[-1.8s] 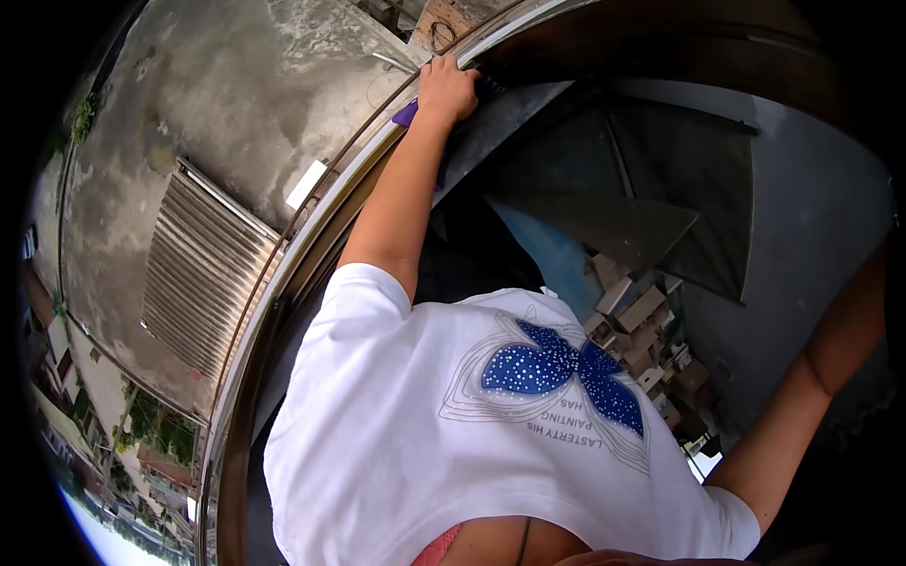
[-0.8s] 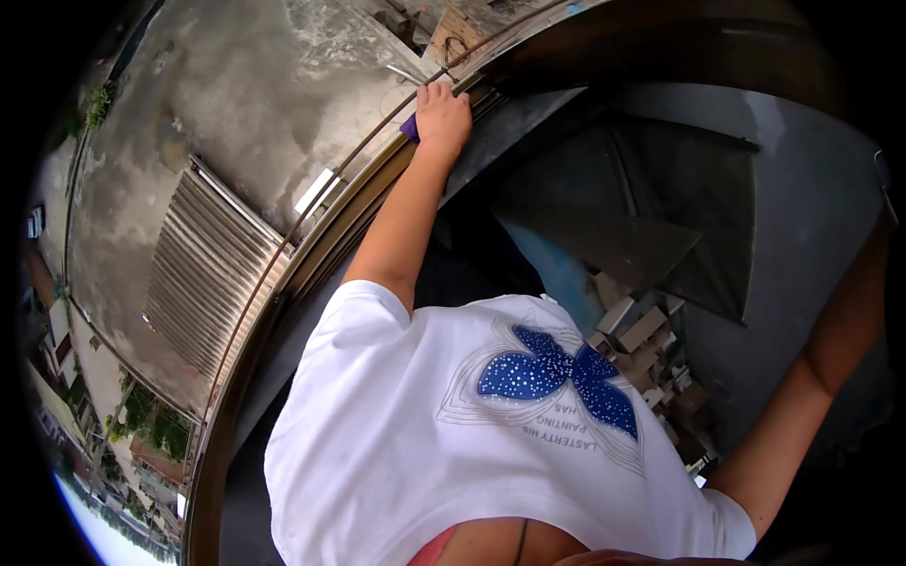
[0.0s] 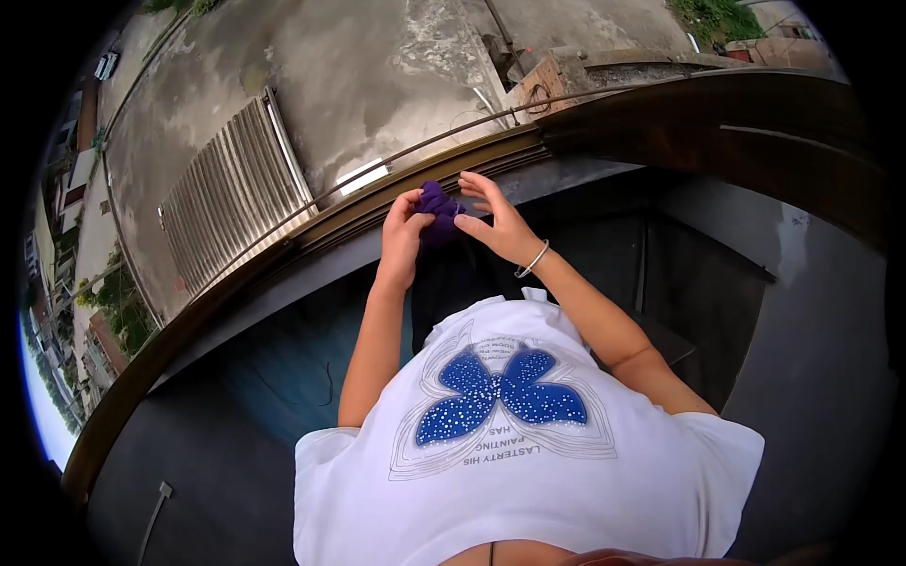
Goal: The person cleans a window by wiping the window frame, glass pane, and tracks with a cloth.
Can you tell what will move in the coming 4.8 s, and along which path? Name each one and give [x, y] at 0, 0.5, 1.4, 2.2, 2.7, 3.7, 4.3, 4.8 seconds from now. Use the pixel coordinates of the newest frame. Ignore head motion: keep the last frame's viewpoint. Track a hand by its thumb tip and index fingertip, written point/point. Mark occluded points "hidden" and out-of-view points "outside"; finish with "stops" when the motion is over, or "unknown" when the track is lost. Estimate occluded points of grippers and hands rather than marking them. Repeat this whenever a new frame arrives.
purple cloth: [439, 212] [526, 162] [468, 191] [306, 233] [503, 199] [294, 276] [302, 252] [279, 290]
left hand: [429, 218]/[431, 196] [354, 237]/[331, 214] [454, 207]/[435, 183] [321, 241]/[307, 231] [483, 195]/[494, 190] [281, 267]/[274, 263] [305, 258]/[291, 251] [245, 292]/[238, 285]
right hand: [461, 217]/[466, 177] [529, 164]/[529, 143] [478, 171]/[464, 172] [527, 200]/[518, 207] [524, 198]/[517, 205] [503, 222]/[496, 228] [483, 239]/[478, 243] [471, 265]/[467, 268]

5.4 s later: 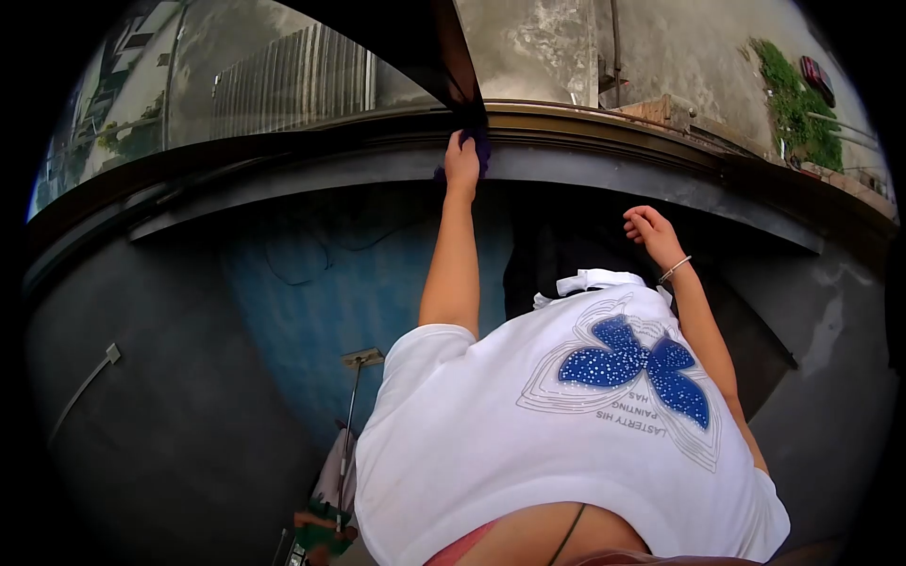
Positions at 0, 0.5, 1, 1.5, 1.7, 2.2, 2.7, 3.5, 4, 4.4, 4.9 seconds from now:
purple cloth: [474, 149] [396, 126] [389, 144] [488, 136] [598, 161] [686, 188] [696, 176] [610, 143] [687, 162] [727, 176] [781, 233]
left hand: [464, 138]/[455, 124] [407, 122]/[383, 125] [363, 122]/[345, 131] [492, 147]/[472, 126] [587, 170]/[589, 150] [582, 178]/[582, 176] [553, 205]/[554, 204] [603, 133]/[595, 120] [680, 158]/[683, 146] [727, 168]/[724, 159] [776, 220]/[781, 226]
right hand: [631, 217]/[625, 218] [641, 236]/[634, 237] [647, 230]/[641, 229] [637, 229]/[631, 228] [635, 216]/[642, 198] [702, 200]/[705, 192] [697, 173]/[699, 165] [767, 233]/[761, 228] unknown

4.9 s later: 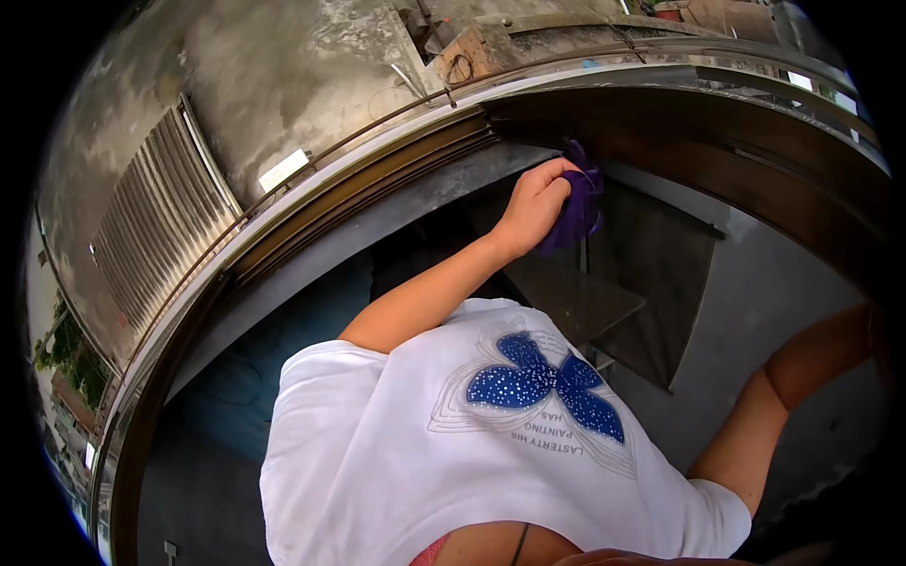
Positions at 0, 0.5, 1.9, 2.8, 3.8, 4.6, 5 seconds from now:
purple cloth: [576, 198] [491, 145] [497, 120] [293, 218] [457, 102] [484, 127] [509, 206]
left hand: [560, 187]/[575, 187] [480, 135]/[479, 113] [484, 97]/[485, 84] [279, 213]/[279, 207] [438, 83]/[441, 74] [492, 120]/[485, 114] [505, 187]/[515, 181]

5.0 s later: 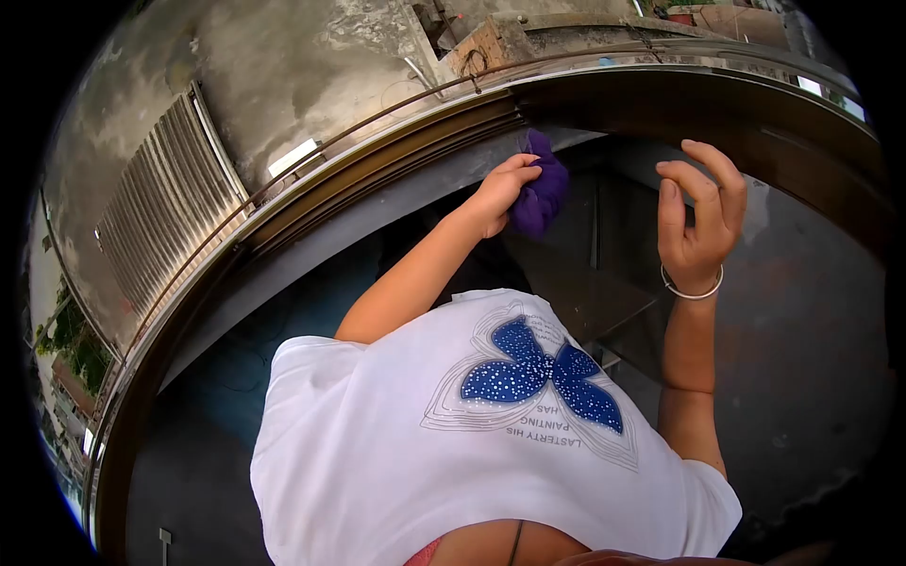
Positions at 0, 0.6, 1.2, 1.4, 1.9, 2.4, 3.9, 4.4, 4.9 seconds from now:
purple cloth: [539, 188] [503, 99] [541, 193] [520, 182] [500, 97] [560, 138] [476, 103] [479, 100] [503, 99]
left hand: [537, 168]/[546, 164] [343, 183]/[314, 160] [338, 191]/[312, 171] [331, 197]/[306, 176] [334, 196]/[308, 175] [332, 196]/[306, 178] [504, 116]/[506, 104] [507, 120]/[510, 102] [539, 121]/[533, 105]
right hand: [662, 182]/[674, 156] [511, 135]/[503, 118] [546, 191]/[541, 178] [541, 182]/[533, 163] [501, 126]/[508, 111] [588, 167]/[590, 151] unknown

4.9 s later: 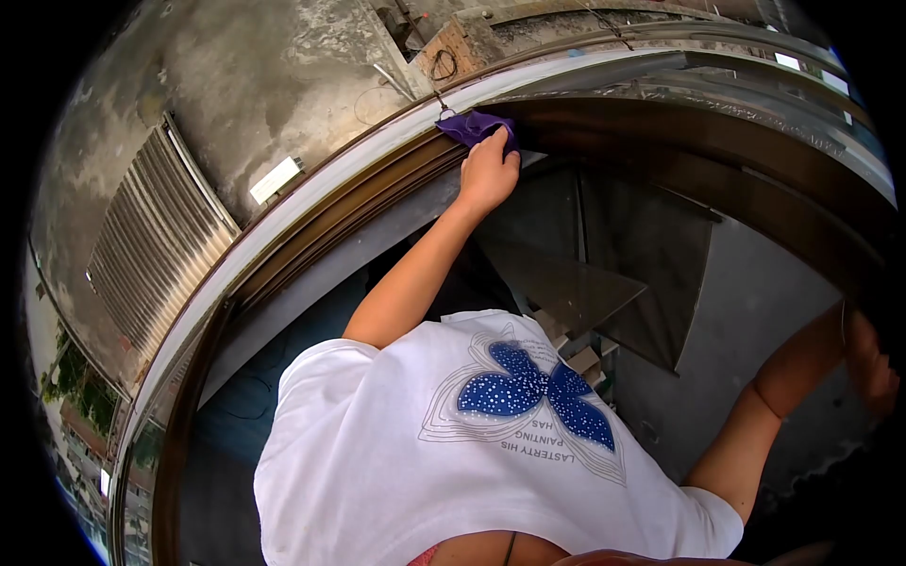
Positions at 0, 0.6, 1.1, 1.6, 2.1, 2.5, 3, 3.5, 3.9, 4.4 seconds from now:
purple cloth: [476, 130] [496, 208] [457, 146] [433, 134] [438, 144] [488, 134] [644, 182] [519, 252] [556, 284] [722, 198]
left hand: [516, 150]/[507, 132] [467, 173]/[483, 170] [475, 137]/[477, 126] [474, 137]/[475, 119] [493, 132]/[494, 121] [574, 140]/[578, 128] [756, 330]/[768, 325] [610, 288]/[637, 293] [489, 265]/[500, 241] [286, 245]/[274, 237]

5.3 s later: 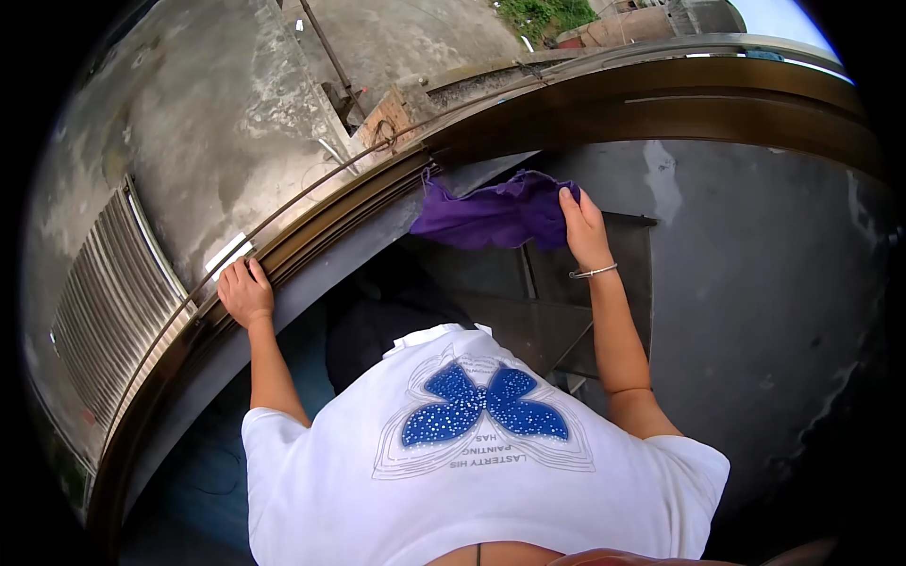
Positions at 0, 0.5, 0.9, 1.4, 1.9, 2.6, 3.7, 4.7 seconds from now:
purple cloth: [503, 212] [470, 200] [436, 182] [460, 174] [602, 135] [755, 144] [859, 154] [667, 100]
right hand: [560, 191]/[550, 190] [502, 196]/[493, 185] [449, 163]/[470, 159] [486, 153]/[508, 156] [631, 123]/[649, 150] [808, 140]/[812, 167] unknown

